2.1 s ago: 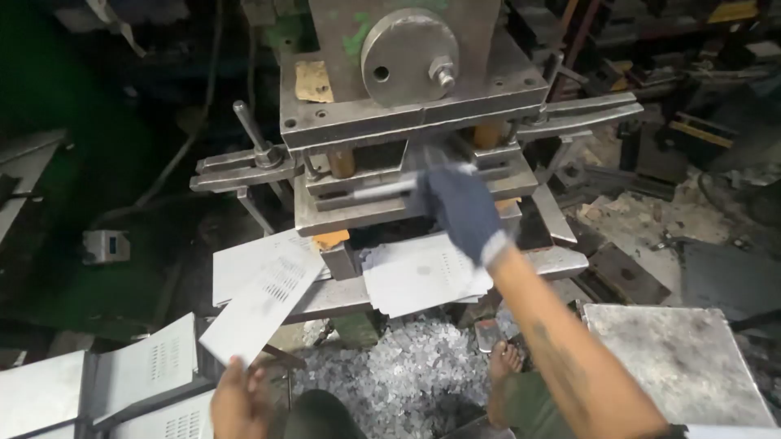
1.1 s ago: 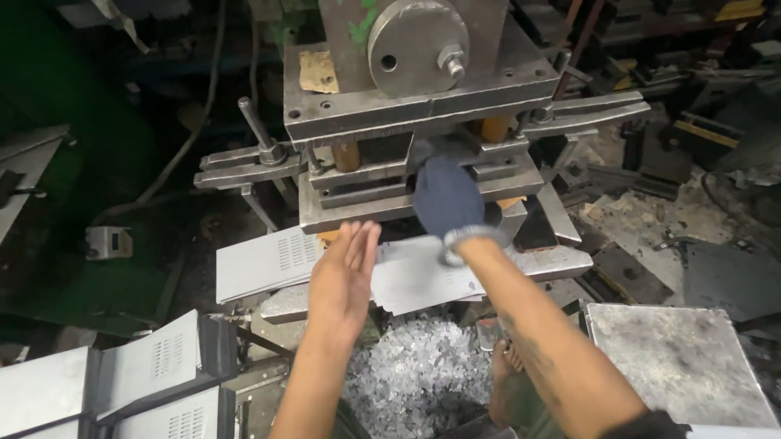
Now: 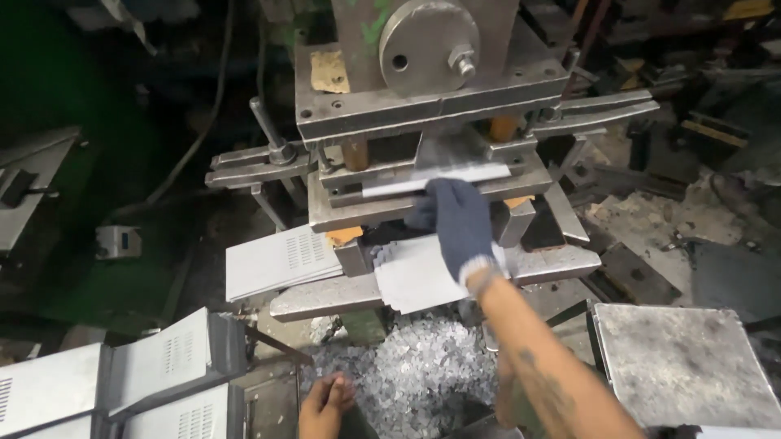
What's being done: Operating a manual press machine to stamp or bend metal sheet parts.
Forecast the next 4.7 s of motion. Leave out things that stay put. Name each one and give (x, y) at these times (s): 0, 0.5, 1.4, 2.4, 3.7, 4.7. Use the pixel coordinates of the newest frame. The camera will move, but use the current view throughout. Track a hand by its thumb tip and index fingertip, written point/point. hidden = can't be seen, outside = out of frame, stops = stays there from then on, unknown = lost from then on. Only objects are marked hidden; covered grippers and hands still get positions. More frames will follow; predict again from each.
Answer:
slotted metal sheet: (437, 171) hidden hidden (440, 262) stops
slotted metal sheet: (282, 261) (282, 261) (282, 261) (284, 241) (323, 265) hidden
left hand: (337, 385)/(341, 380) (334, 377)/(337, 370) (335, 374)/(337, 369) (238, 278)/(232, 284) (239, 320)/(253, 316) (247, 370)/(267, 367)
right hand: (440, 185)/(424, 187) (454, 157)/(455, 161) (448, 151)/(444, 154) (481, 296)/(469, 307) (437, 342)/(422, 328) (426, 171)/(434, 177)

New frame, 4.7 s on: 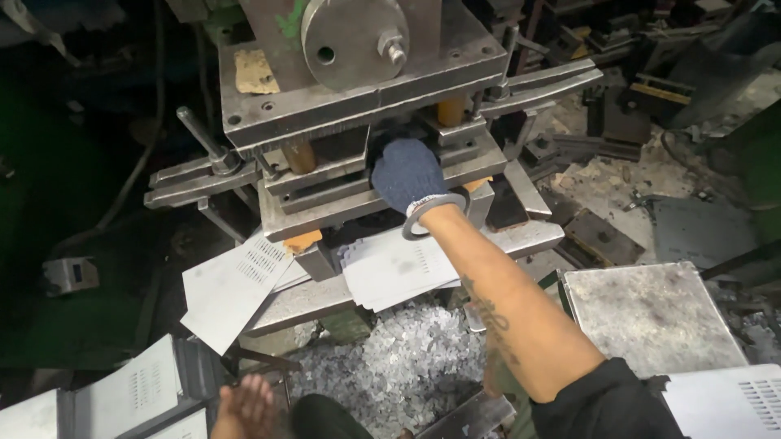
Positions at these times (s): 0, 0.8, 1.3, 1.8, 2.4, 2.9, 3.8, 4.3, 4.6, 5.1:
slotted metal sheet: hidden (383, 190) (415, 259) (390, 268) (390, 268) (390, 268) (390, 268) (390, 268) (390, 268) hidden
slotted metal sheet: (238, 291) (202, 349) (329, 248) (417, 150) (394, 181) hidden hidden hidden (371, 198) (362, 275)
slotted metal sheet: hidden (206, 282) (206, 282) (206, 282) (206, 282) (206, 282) (229, 279) (231, 299) (197, 344) (361, 238)
left hand: (230, 390)/(252, 384) (168, 424)/(191, 409) (267, 324)/(270, 319) (301, 251)/(321, 245) (273, 385)/(283, 377) (292, 399)/(302, 393) (189, 322)/(189, 327) (202, 366)/(210, 360) (154, 414)/(168, 412) (289, 287)/(310, 282)
right hand: (382, 165)/(391, 169) (414, 211)/(401, 222) (422, 281)/(414, 290) (369, 167)/(377, 170) (414, 166)/(399, 177) (385, 168)/(390, 169) (392, 163)/(397, 165) (402, 170)/(405, 166) (421, 213)/(407, 222) (422, 277)/(417, 286)

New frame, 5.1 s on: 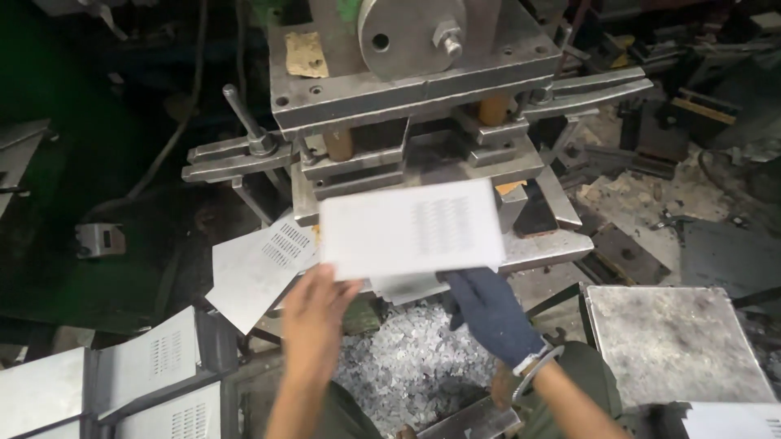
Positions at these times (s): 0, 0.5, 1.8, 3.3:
slotted metal sheet: (410, 228) hidden (426, 177) (424, 258)
slotted metal sheet: (261, 272) (261, 272) hidden (450, 147)
left hand: (319, 270)/(338, 267) (327, 296)/(346, 293) unknown
right hand: (450, 275)/(444, 284) (420, 158)/(426, 162) (448, 194)/(432, 210) (436, 165)/(427, 165)

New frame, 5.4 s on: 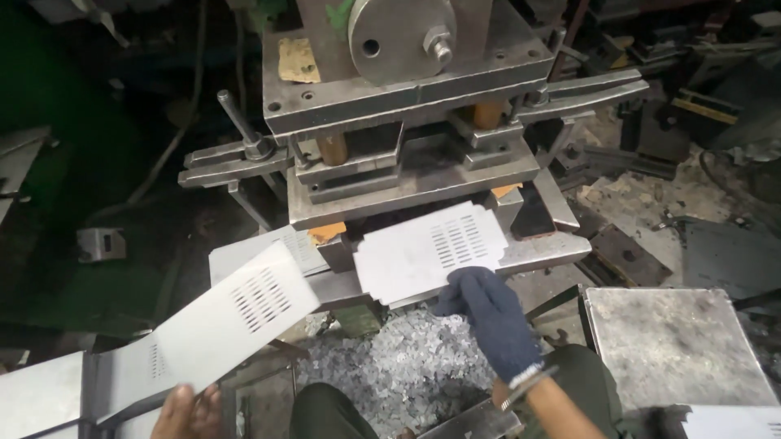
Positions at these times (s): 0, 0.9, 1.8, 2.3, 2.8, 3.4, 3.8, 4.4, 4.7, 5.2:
slotted metal sheet: hidden hidden hidden (427, 251) (416, 265) (416, 265) (416, 265) (416, 265) hidden hidden
slotted metal sheet: (244, 254) (244, 254) (250, 296) (250, 305) (424, 170) hidden hidden (412, 172) (428, 253) (417, 262)
slotted metal sheet: hidden hidden hidden (252, 262) (252, 262) (252, 262) (258, 264) (237, 317) (267, 295) (423, 171)
right hand: (465, 279)/(451, 284) (422, 156)/(428, 165) (427, 163)/(431, 164) (459, 277)/(443, 280) (421, 201)/(423, 193) (418, 163)/(426, 168) (421, 162)/(427, 166) (438, 179)/(428, 183) (459, 277)/(445, 282) (426, 195)/(429, 196)

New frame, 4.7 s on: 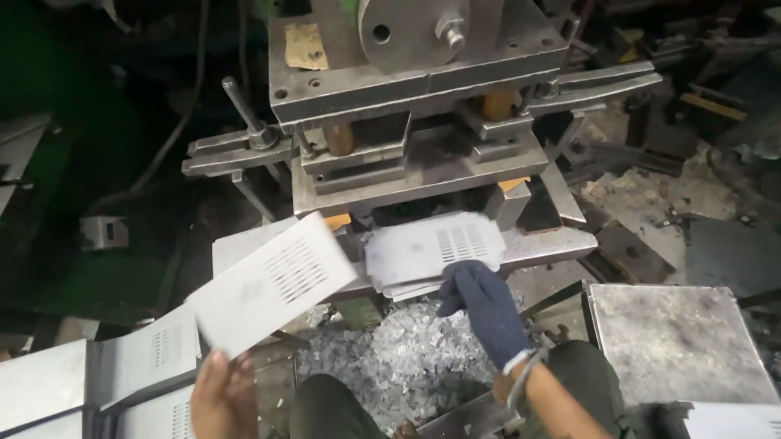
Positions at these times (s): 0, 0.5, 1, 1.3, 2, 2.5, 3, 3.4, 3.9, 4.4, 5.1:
slotted metal sheet: (272, 288) (431, 164) hidden hidden hidden (438, 252) (423, 256) (423, 256) (423, 256) (423, 256) hidden
slotted metal sheet: (244, 248) (244, 248) (244, 248) (244, 248) (219, 305) (297, 271) (440, 134) (437, 134) (433, 134) (427, 134) (409, 259)
slotted metal sheet: hidden hidden hidden hidden (247, 251) (247, 251) (247, 251) (247, 251) (264, 251) (227, 273) (390, 218)
left hand: (219, 355)/(230, 342) (351, 215)/(365, 208) (264, 317)/(276, 312) (218, 288)/(204, 300) (180, 356)/(187, 354) (248, 332)/(255, 328) (347, 212)/(364, 210) (269, 297)/(282, 294) (224, 278)/(210, 291) (181, 312)/(188, 315) (331, 245)/(340, 237)
right hand: (464, 272)/(449, 277) (432, 190)/(434, 191) (423, 159)/(427, 165) (420, 162)/(426, 164) (430, 158)/(426, 164) (453, 273)/(446, 284) (421, 165)/(424, 167) (423, 153)/(427, 158) (418, 159)/(425, 164) (436, 164)/(430, 163) (442, 272)/(439, 280)

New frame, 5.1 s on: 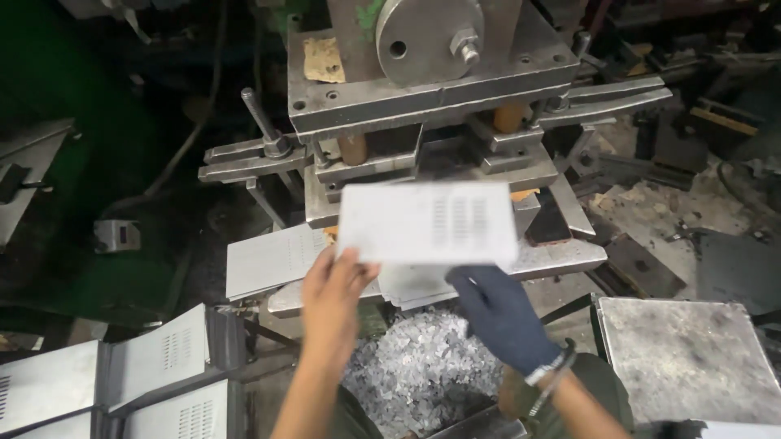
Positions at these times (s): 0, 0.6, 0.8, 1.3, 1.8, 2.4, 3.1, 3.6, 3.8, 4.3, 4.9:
slotted metal sheet: (426, 224) hidden hidden hidden (443, 185) (449, 265) (449, 265) (449, 265) (449, 265) hidden hidden
slotted metal sheet: (276, 259) (276, 259) (276, 259) (270, 259) (274, 273) (392, 243) hidden hidden hidden (445, 245) (435, 264)
slotted metal sheet: hidden hidden hidden hidden hidden (274, 273) (274, 273) (278, 270) (279, 276) (279, 288) (455, 140)
left hand: (347, 250)/(356, 243) (277, 291)/(284, 285) (226, 294)/(221, 292) (214, 295)/(223, 299) (224, 328)/(236, 327) (294, 284)/(314, 282) (290, 323)/(303, 319) (237, 324)/(249, 321) (249, 334)/(256, 329) (226, 354)/(236, 348) (351, 230)/(362, 222)
right hand: (456, 280)/(453, 288) (440, 158)/(446, 165) (433, 160)/(441, 165) (440, 157)/(446, 165) (468, 215)/(450, 224) (452, 289)/(443, 288) (446, 157)/(450, 164) (441, 160)/(445, 166) (443, 155)/(444, 160) (473, 273)/(458, 274) (433, 164)/(439, 172)

